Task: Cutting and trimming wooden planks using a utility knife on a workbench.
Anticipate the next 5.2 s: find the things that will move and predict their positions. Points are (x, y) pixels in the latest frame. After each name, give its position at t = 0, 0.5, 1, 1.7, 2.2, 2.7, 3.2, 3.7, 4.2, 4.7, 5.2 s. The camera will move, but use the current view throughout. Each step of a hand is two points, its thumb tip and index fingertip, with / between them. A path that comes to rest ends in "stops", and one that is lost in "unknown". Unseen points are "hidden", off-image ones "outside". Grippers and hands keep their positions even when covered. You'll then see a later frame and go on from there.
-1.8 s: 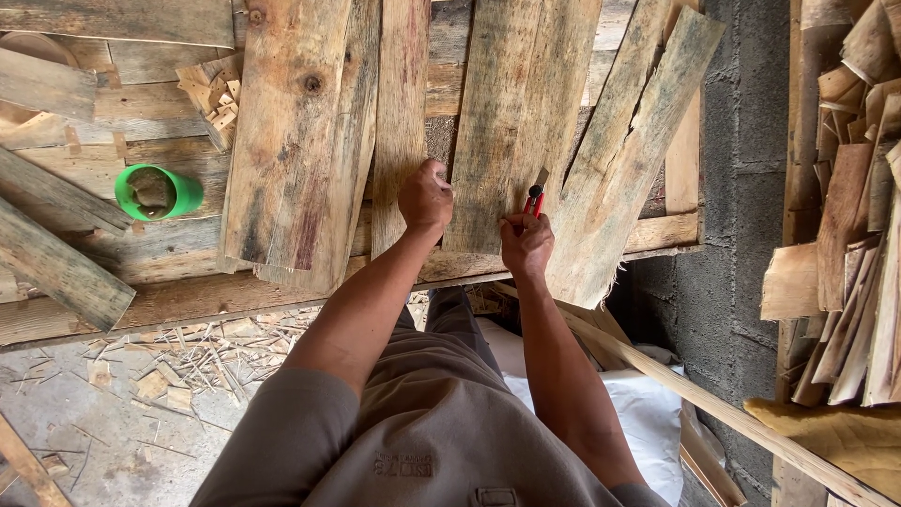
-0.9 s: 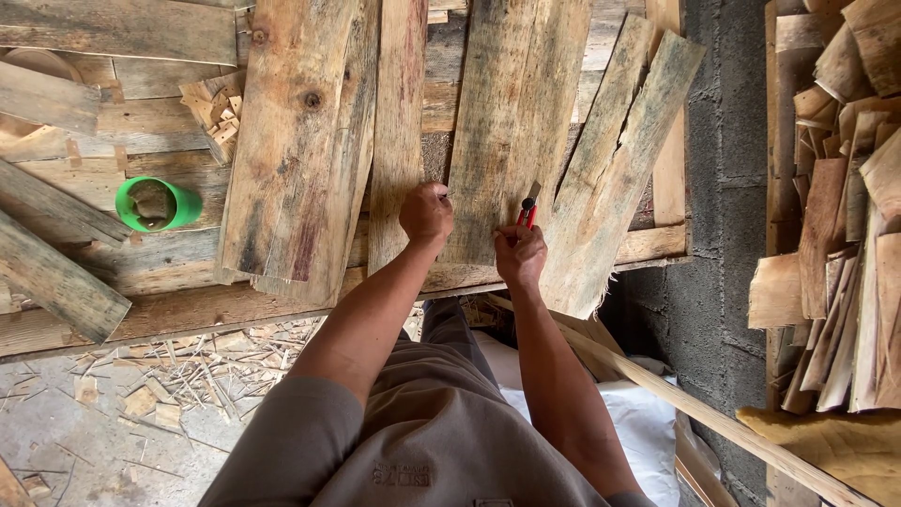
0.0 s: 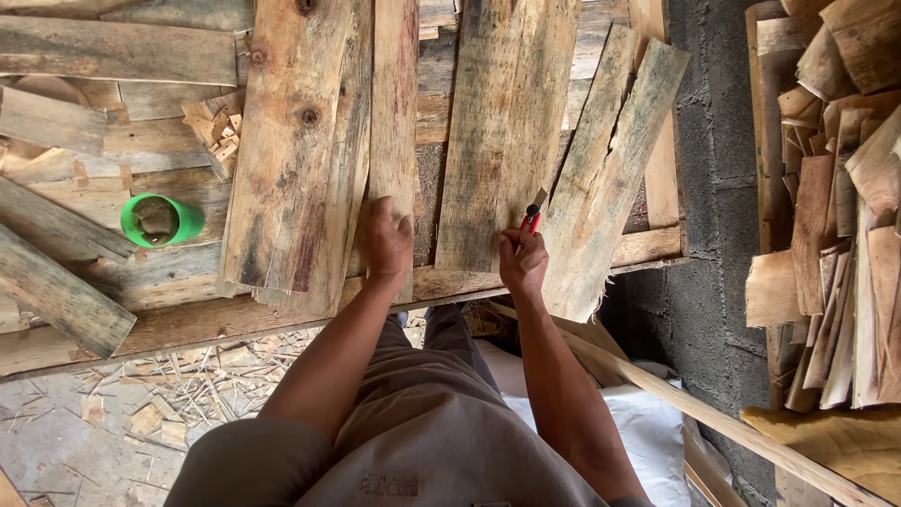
red utility knife: (532, 217) (526, 234) stops
narrow plank with red stain: (393, 127) (393, 127) (392, 124) (437, 122) (498, 126) (490, 122) stops
left hand: (404, 215)/(397, 205) (390, 246)/(351, 215) (399, 245)/(362, 216) (413, 237)/(411, 225) (461, 226)/(458, 214) (457, 230)/(448, 218) (456, 230)/(450, 226) (455, 229)/(445, 227) (459, 230)/(448, 229) stops
right hand: (502, 237)/(502, 237) (494, 255)/(498, 253) stops

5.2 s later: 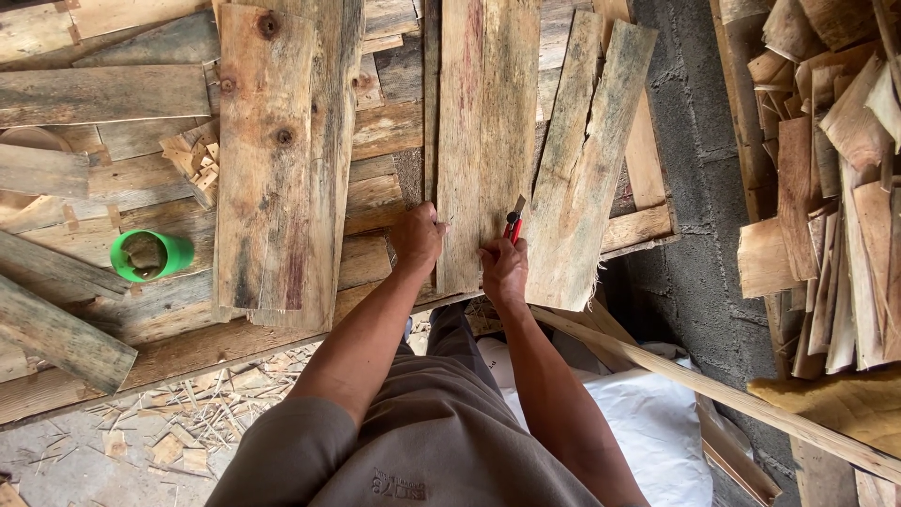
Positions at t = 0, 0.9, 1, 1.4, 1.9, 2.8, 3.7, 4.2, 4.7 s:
left hand: (449, 225)/(434, 223) (447, 226)/(433, 222) (447, 226)/(434, 223) (449, 226)/(434, 224) (449, 227)/(433, 224) (449, 227)/(433, 226) (448, 229)/(433, 227) (446, 198)/(454, 183) (455, 191)/(451, 174)

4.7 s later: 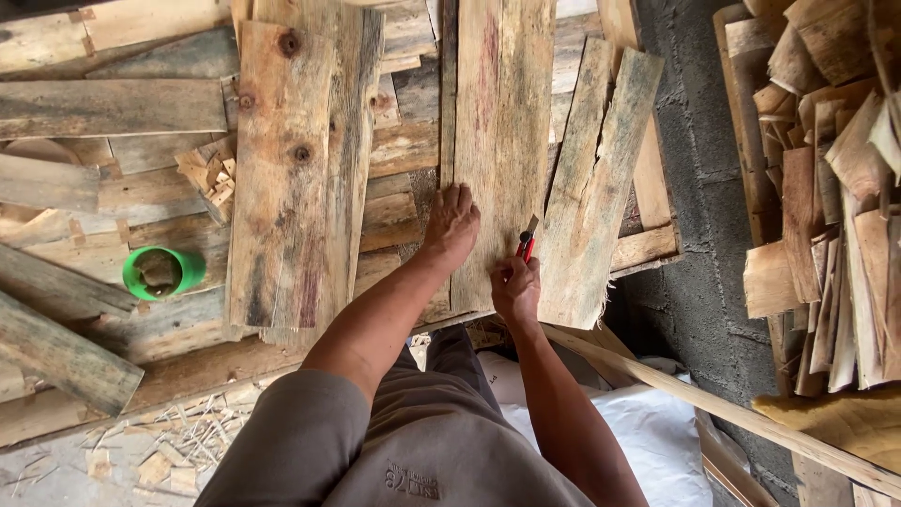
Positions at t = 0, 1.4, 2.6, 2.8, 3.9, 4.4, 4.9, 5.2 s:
red utility knife: (527, 244) (520, 236) (491, 29) (490, 31) (488, 66) (486, 92) (485, 120) (486, 133)
left hand: (469, 209)/(465, 192) (466, 160)/(475, 76) (461, 121)/(478, 77) (459, 130)/(475, 78) (472, 142)/(476, 73) (459, 151)/(472, 73) (463, 152)/(474, 67) (462, 151)/(471, 64)
right hand: (499, 266)/(501, 265) (486, 262)/(496, 257) (494, 67)/(493, 32) (494, 77)/(495, 33) (505, 106)/(498, 69) (501, 132)/(497, 95) (501, 164)/(494, 123) (502, 171)/(495, 136)

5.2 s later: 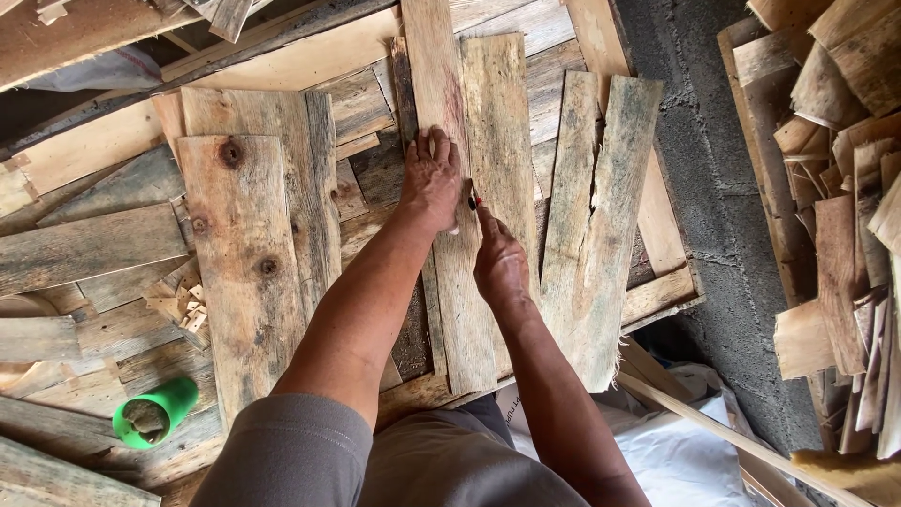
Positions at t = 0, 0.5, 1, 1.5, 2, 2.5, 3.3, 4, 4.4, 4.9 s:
red utility knife: (476, 201) (479, 229) (483, 264) (501, 238) (463, 65) (458, 64) (470, 146) (478, 220) (490, 235) (483, 226)
left hand: (451, 232)/(448, 133) (447, 232)/(448, 132) (445, 230)/(446, 131) (438, 217)/(448, 131) (450, 171)/(452, 133) (443, 170)/(447, 129) (440, 194)/(460, 128) (440, 199)/(460, 135) (438, 189)/(463, 145) (461, 251)/(464, 179)
right hand: (498, 242)/(486, 203) (500, 271)/(487, 233) (501, 308)/(494, 270) (515, 257)/(504, 227) (472, 111)/(476, 62) (467, 113)/(474, 68) (495, 175)/(479, 144) (500, 254)/(489, 221) (505, 261)/(495, 228) (497, 254)/(490, 223)

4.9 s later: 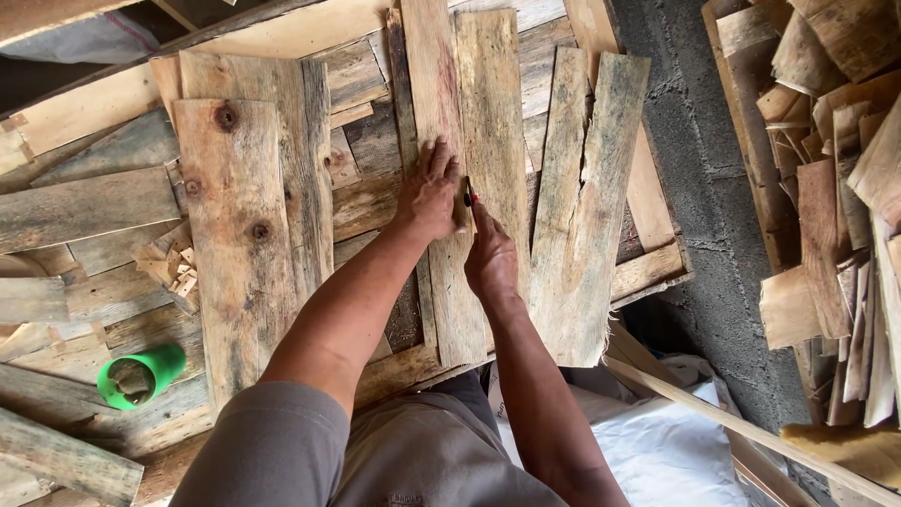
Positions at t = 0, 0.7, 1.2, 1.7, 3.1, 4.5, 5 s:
red utility knife: (472, 199) (475, 244) (478, 279) (483, 275) (482, 342) (498, 318) (503, 298)
left hand: (449, 224)/(454, 151) (458, 233)/(455, 149) (453, 229)/(455, 147) (465, 265)/(469, 189) (454, 272)/(484, 203) (465, 274)/(476, 195) (428, 278)/(409, 251)
right hand: (485, 227)/(479, 196) (490, 280)/(483, 249) (489, 311)/(486, 282) (495, 307)/(491, 278) (492, 378)/(489, 346) (463, 351)/(488, 325) (450, 335)/(491, 306)

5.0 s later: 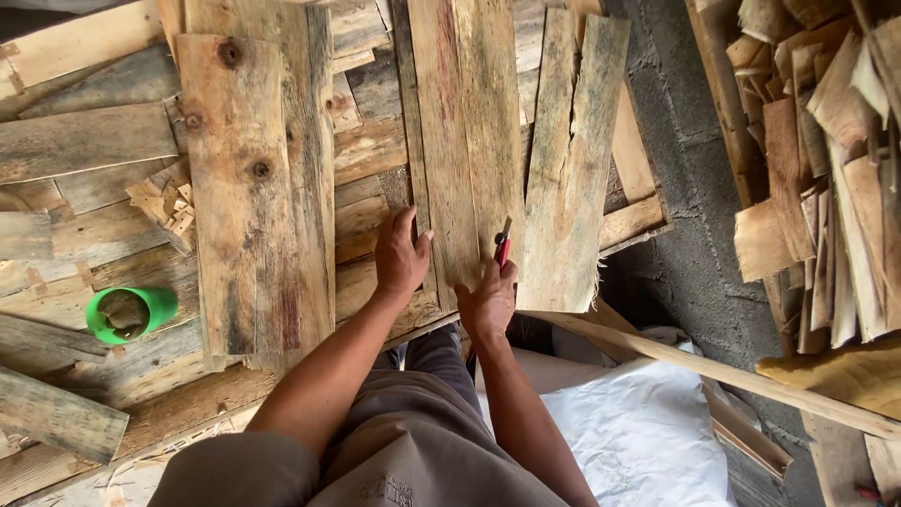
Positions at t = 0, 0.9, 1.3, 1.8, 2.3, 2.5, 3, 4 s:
red utility knife: (503, 246) (597, 222) (619, 223) (530, 196) (533, 191) (543, 180) (494, 129) (470, 116)
narrow plank with red stain: (446, 120) (575, 100) (560, 107) stops
wide grey-streaked plank: (481, 123) (481, 123) (462, 133) (457, 136) (461, 126) (467, 122) (459, 101) (464, 107)
left hand: (430, 231)/(411, 205) (442, 237)/(425, 218) (432, 225)/(404, 215) (439, 220)/(438, 218) (444, 213)/(441, 202) (437, 207)/(413, 197) (460, 237)/(453, 171) (455, 244)/(457, 172)
right hand: (453, 285)/(492, 255) (575, 243)/(574, 239) (573, 248)/(598, 235) (495, 220)/(512, 209) (489, 220)/(505, 203) (505, 213)/(522, 191) (502, 154)/(493, 135) (489, 143)/(481, 114)

